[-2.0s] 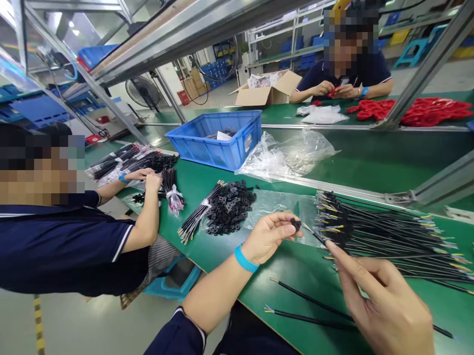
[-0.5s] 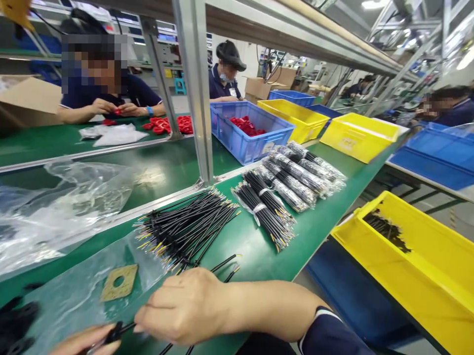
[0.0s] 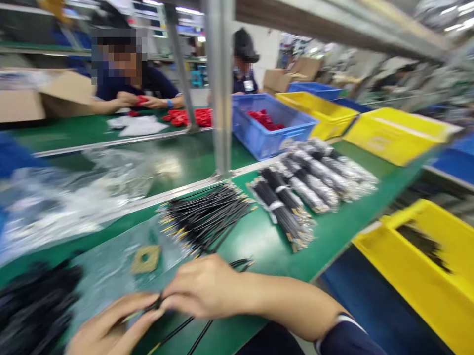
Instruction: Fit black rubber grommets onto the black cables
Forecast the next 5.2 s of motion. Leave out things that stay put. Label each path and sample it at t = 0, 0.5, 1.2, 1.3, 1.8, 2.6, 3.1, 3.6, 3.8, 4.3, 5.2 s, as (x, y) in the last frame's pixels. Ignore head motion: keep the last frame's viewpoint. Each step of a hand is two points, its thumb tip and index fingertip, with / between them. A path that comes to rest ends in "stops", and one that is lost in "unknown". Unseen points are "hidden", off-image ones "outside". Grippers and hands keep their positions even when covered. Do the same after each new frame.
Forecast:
black cable: (189, 286) (190, 300) (199, 286) (213, 253) (222, 239) hidden hidden hidden hidden hidden hidden
black cable: (194, 316) (194, 316) (194, 316) (194, 316) (194, 316) (208, 282) (206, 285) (189, 284) (180, 296) (190, 287) (195, 275)
black rubber grommet: (158, 302) (157, 312) (165, 297) (186, 269) (198, 261) hidden hidden hidden hidden hidden hidden
black rubber grommet: hidden hidden hidden hidden hidden hidden hidden (107, 285) (113, 283) (122, 284) (130, 289)
left hand: (163, 299)/(161, 296) (161, 322)/(169, 300) (163, 320)/(167, 287) (156, 311)/(157, 274) (91, 305)/(99, 285) outside/(65, 354) outside/(103, 328) (102, 288)/(122, 261) (102, 294)/(122, 267) (110, 290)/(134, 264) (118, 296)/(145, 268)
right hand: (159, 298)/(166, 295) (165, 312)/(161, 311) (177, 295)/(172, 292) (193, 267)/(188, 262) (195, 288)/(203, 278) (184, 270)/(172, 272) (185, 269)/(166, 268) (186, 267)/(155, 266) (184, 276)/(140, 283) (194, 270)/(144, 283) (188, 273)/(169, 266)

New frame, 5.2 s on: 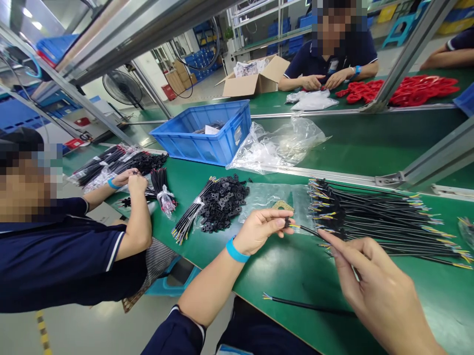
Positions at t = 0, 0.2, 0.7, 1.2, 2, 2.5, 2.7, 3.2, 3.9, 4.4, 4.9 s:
black cable: (364, 262) (367, 264) (381, 277) (357, 274) (347, 272) (347, 273) (345, 274) (394, 248) hidden hidden hidden
black cable: (335, 311) (335, 311) (335, 311) (335, 311) (335, 311) (335, 311) (335, 311) (335, 311) (328, 283) (344, 264) (341, 268)
black rubber grommet: (287, 222) (289, 221) (299, 235) (303, 241) (305, 251) (309, 251) (309, 253) (343, 234) hidden hidden hidden
left hand: (287, 221)/(293, 215) (291, 221)/(294, 214) (303, 237)/(302, 230) (304, 244)/(307, 237) (307, 255)/(310, 248) (312, 257)/(309, 249) (312, 260)/(310, 251) (265, 204)/(261, 190) (228, 222)/(227, 213) (234, 218)/(233, 219) (239, 221)/(238, 225)
right hand: (338, 250)/(321, 230) (341, 248)/(328, 228) (335, 257)/(322, 243) (322, 253)/(316, 248) (312, 255)/(307, 253) (317, 256)/(311, 253) (313, 255)/(306, 254) (354, 238)/(351, 228) (298, 277)/(300, 280) (314, 245)/(299, 233) (317, 246)/(298, 228)

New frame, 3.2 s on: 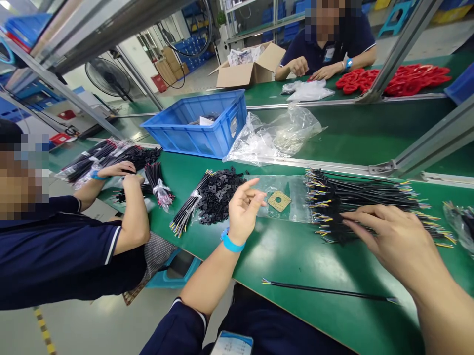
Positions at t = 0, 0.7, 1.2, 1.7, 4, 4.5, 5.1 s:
black cable: (330, 291) (322, 268) (336, 250) (334, 254) hidden hidden (344, 257)
black rubber grommet: hidden hidden hidden hidden (280, 207) (283, 217) (295, 231)
left hand: (263, 193)/(258, 180) (225, 213)/(224, 205) (231, 210)/(231, 210) (237, 213)/(236, 216) (280, 211)/(281, 202) (286, 223)/(285, 214) (301, 238)/(301, 210)
right hand: (348, 223)/(345, 215) (295, 262)/(296, 265) (310, 232)/(296, 222) (312, 233)/(294, 217) unknown

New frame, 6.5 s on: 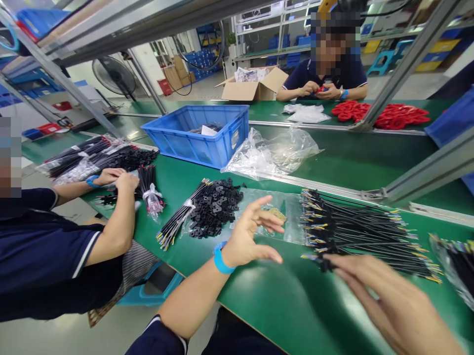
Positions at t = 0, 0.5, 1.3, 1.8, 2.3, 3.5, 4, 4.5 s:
black cable: (370, 281) (372, 248) hidden hidden hidden hidden hidden hidden
black rubber grommet: (326, 264) (338, 231) hidden hidden hidden hidden hidden hidden
bunch of black cables with grommets: (359, 233) (359, 233) (366, 237) (366, 242) (387, 269) outside (408, 280) (358, 251)
left hand: (285, 266)/(272, 199) (285, 248)/(269, 202) (379, 276)/(358, 272) (380, 275)/(359, 268) (409, 272)/(385, 264) outside/(456, 299) unknown
right hand: (346, 273)/(333, 260) (353, 240)/(341, 228) (359, 239)/(347, 206) (379, 263)/(355, 224) (375, 285)/(363, 252) (429, 322)/(405, 263) (358, 287)/(397, 234) (335, 270)/(378, 234)

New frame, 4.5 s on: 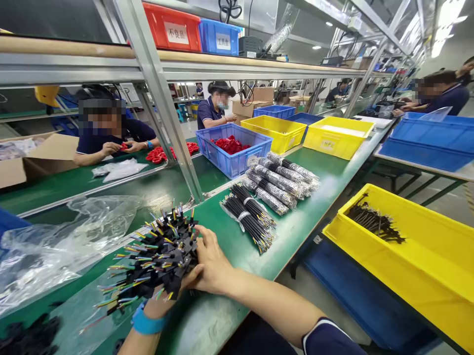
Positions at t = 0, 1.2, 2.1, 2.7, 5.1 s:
bunch of black cables with grommets: (161, 266) (171, 257) (170, 256) (171, 260) (409, 313)
yellow plastic bin: (407, 251) hidden (400, 301) stops
small batch of black cables: (374, 221) (374, 221) (358, 261) (356, 264) (356, 264)
left hand: (185, 271)/(197, 256) (192, 249)/(189, 246) (190, 248)/(184, 247) (196, 250)/(194, 250) (245, 295)/(241, 257)

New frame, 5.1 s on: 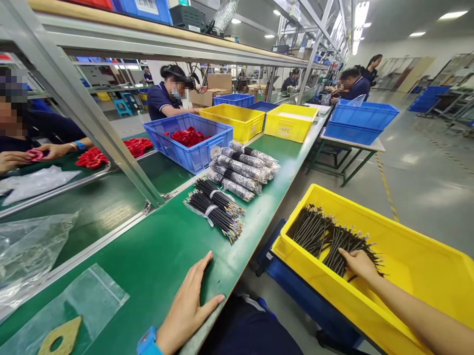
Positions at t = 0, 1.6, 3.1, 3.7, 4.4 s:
tied bundle of black cables: (212, 212) (212, 212) (171, 231) (80, 322) (84, 329)
clear plastic tie: (210, 210) (210, 210) (177, 223) (139, 282) (32, 309)
left hand: (219, 290)/(210, 253) outside (127, 285)/(131, 240) (103, 319)/(79, 244) (4, 294)/(53, 298)

